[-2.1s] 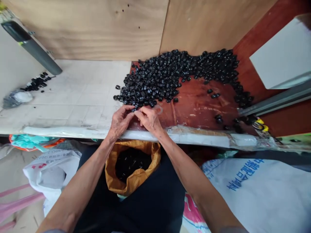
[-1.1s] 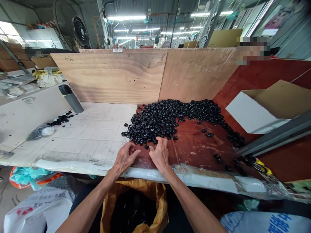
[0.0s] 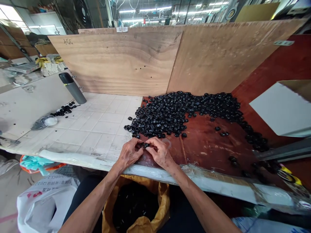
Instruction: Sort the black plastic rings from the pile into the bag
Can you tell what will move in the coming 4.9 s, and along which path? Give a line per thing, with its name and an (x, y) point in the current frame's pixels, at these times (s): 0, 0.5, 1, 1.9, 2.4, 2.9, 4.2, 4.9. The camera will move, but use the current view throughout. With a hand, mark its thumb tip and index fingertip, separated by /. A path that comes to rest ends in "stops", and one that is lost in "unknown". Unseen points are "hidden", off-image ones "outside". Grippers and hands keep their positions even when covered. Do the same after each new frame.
left hand: (141, 148)/(143, 144) (142, 147)/(145, 142) (143, 148)/(143, 142) (144, 148)/(145, 143) (144, 148)/(145, 144) (143, 148)/(145, 143) (139, 147)/(138, 145) (143, 155)/(146, 149)
right hand: (149, 147)/(147, 145) (149, 145)/(147, 142) (147, 145)/(145, 143) (148, 146)/(146, 144) (148, 144)/(147, 149) (149, 143)/(147, 147) (155, 143)/(155, 143) (152, 145)/(152, 145)

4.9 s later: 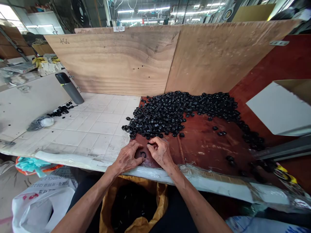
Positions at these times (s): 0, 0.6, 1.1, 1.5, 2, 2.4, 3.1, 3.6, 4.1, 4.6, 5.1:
black plastic ring: (154, 146) (148, 151) (146, 144) (143, 144) (142, 145) (143, 145) (142, 145) (142, 145) (138, 161) (136, 171) hidden
left hand: (140, 156)/(143, 149) (146, 154)/(147, 149) (143, 150)/(145, 144) (141, 147)/(143, 142) (140, 149)/(143, 144) (141, 148)/(143, 144) (141, 148)/(142, 143) (141, 149)/(143, 145) (140, 164)/(140, 158) (136, 175)/(138, 170) (131, 183)/(131, 178)
right hand: (149, 145)/(149, 145) (149, 144)/(150, 143) (147, 144)/(148, 141) (145, 146)/(145, 141) (145, 144)/(144, 146) (145, 146)/(143, 145) (145, 145)/(147, 154) (145, 146)/(144, 148) (142, 159)/(140, 163) (142, 174)/(137, 174) (152, 166)/(153, 165)

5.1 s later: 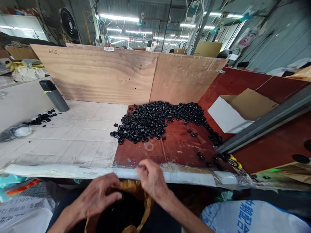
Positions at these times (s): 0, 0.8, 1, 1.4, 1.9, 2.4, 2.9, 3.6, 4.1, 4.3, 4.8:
black plastic ring: hidden hidden hidden (120, 161) (121, 159) (125, 159) (128, 157) stops
left hand: (120, 185)/(120, 181) (131, 160)/(127, 138) (129, 160)/(123, 146) (125, 161)/(125, 157) (123, 161)/(123, 159) (125, 162)/(125, 158) (128, 161)/(126, 157) stops
right hand: (139, 167)/(141, 166) (142, 138)/(146, 132) (145, 145)/(147, 142) (137, 162)/(134, 159) (132, 156)/(129, 157) (132, 158)/(132, 156) (131, 158)/(129, 154) (129, 159)/(130, 160) (131, 159)/(128, 156) (131, 158)/(129, 151) (132, 158)/(128, 159)

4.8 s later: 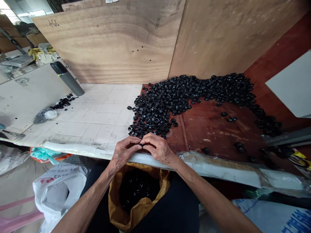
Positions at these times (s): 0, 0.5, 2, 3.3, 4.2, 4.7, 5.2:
right hand: (145, 144)/(140, 145) (145, 143)/(141, 137) (145, 142)/(142, 136) (148, 142)/(149, 143) (162, 140)/(159, 137) (146, 141)/(146, 136) (145, 142)/(142, 141)

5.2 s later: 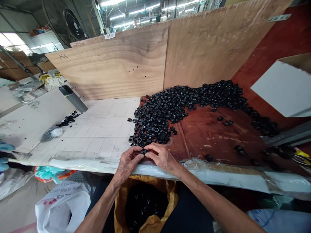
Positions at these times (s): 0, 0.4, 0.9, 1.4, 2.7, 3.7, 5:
left hand: (143, 155)/(143, 150) (143, 156)/(144, 152) (143, 156)/(143, 152) (142, 155)/(143, 152) (142, 157)/(144, 152) (147, 169)/(146, 164) (149, 154)/(152, 146)
right hand: (148, 152)/(144, 151) (145, 152)/(146, 154) (146, 152)/(145, 155) (147, 154)/(148, 157) (147, 154)/(146, 154) (163, 149)/(165, 145) (155, 150)/(153, 144)

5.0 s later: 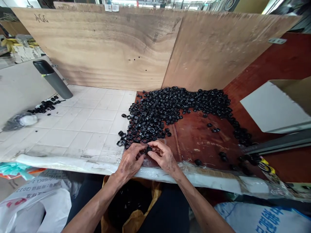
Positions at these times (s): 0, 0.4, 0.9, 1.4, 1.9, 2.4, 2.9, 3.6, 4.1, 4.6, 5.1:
right hand: (150, 152)/(148, 146) (149, 153)/(146, 150) (149, 154)/(148, 149) (149, 154)/(148, 152) (149, 155)/(148, 154) (149, 153)/(147, 152) (149, 154)/(146, 152) (148, 151)/(146, 148) (147, 152)/(145, 154) (147, 154)/(145, 148) (148, 153)/(147, 154)

